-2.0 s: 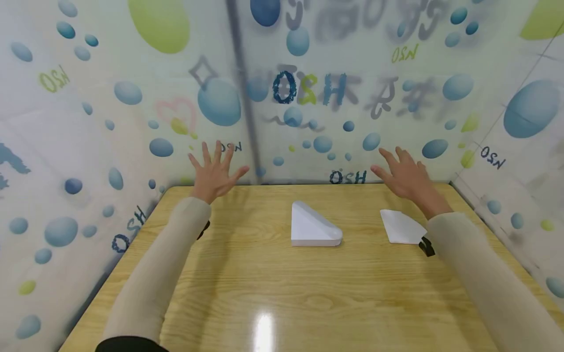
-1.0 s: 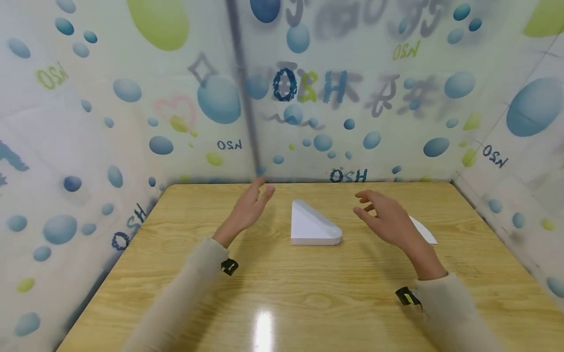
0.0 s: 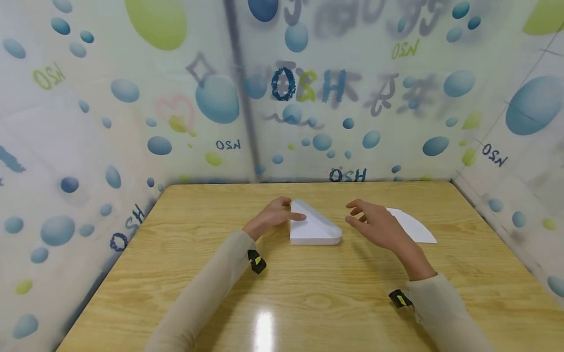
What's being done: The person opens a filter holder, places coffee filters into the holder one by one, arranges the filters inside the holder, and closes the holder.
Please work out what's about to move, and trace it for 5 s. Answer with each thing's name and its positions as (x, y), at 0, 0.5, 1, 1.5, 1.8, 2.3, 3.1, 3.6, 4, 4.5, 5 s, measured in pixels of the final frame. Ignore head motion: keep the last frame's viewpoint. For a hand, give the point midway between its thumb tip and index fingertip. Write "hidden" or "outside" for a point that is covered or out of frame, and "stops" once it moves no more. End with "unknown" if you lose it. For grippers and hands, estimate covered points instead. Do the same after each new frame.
left hand: (293, 209) (293, 210) (295, 211) (295, 211) (297, 212) (296, 210) (297, 204) (296, 205) (297, 218) (298, 226) (299, 229)
right hand: (342, 213) (340, 215) (340, 216) (340, 216) (340, 217) (340, 217) (340, 216) (341, 215) (340, 212) (337, 211) (327, 211)

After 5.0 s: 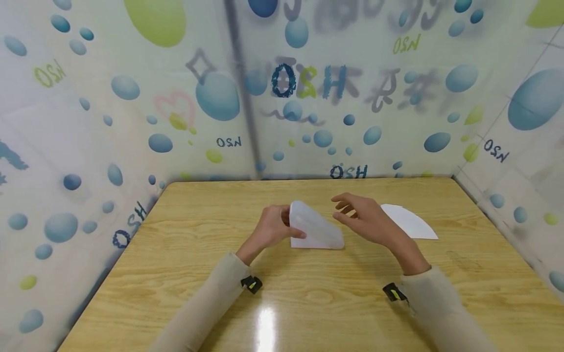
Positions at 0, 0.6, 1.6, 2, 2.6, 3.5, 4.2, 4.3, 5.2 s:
right hand: (327, 208) (307, 217) (302, 221) (301, 220) (302, 220) (304, 219) (306, 219) stops

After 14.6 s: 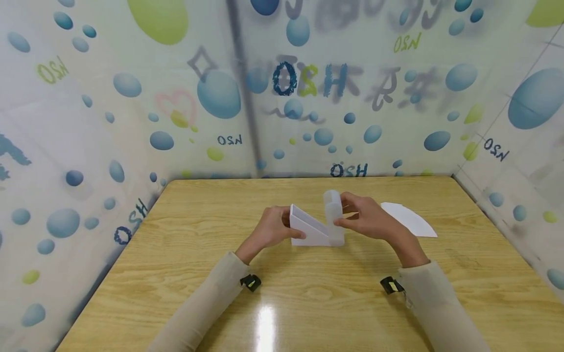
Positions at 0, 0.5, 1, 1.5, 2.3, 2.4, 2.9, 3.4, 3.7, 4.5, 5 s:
right hand: (329, 214) (330, 214) (331, 215) (332, 214) (334, 214) (335, 214) (336, 213) (338, 214) stops

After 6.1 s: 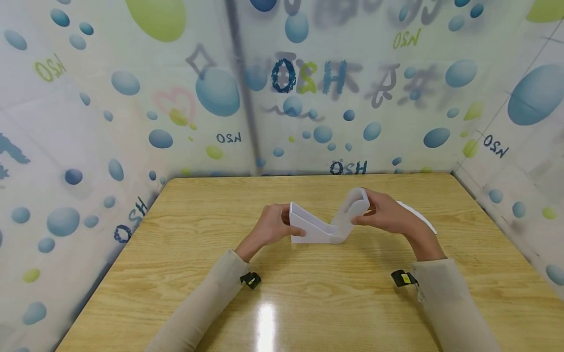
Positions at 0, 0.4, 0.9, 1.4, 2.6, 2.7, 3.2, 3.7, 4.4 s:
right hand: (345, 213) (347, 214) (350, 214) (353, 213) (361, 217) (362, 217) (366, 219) stops

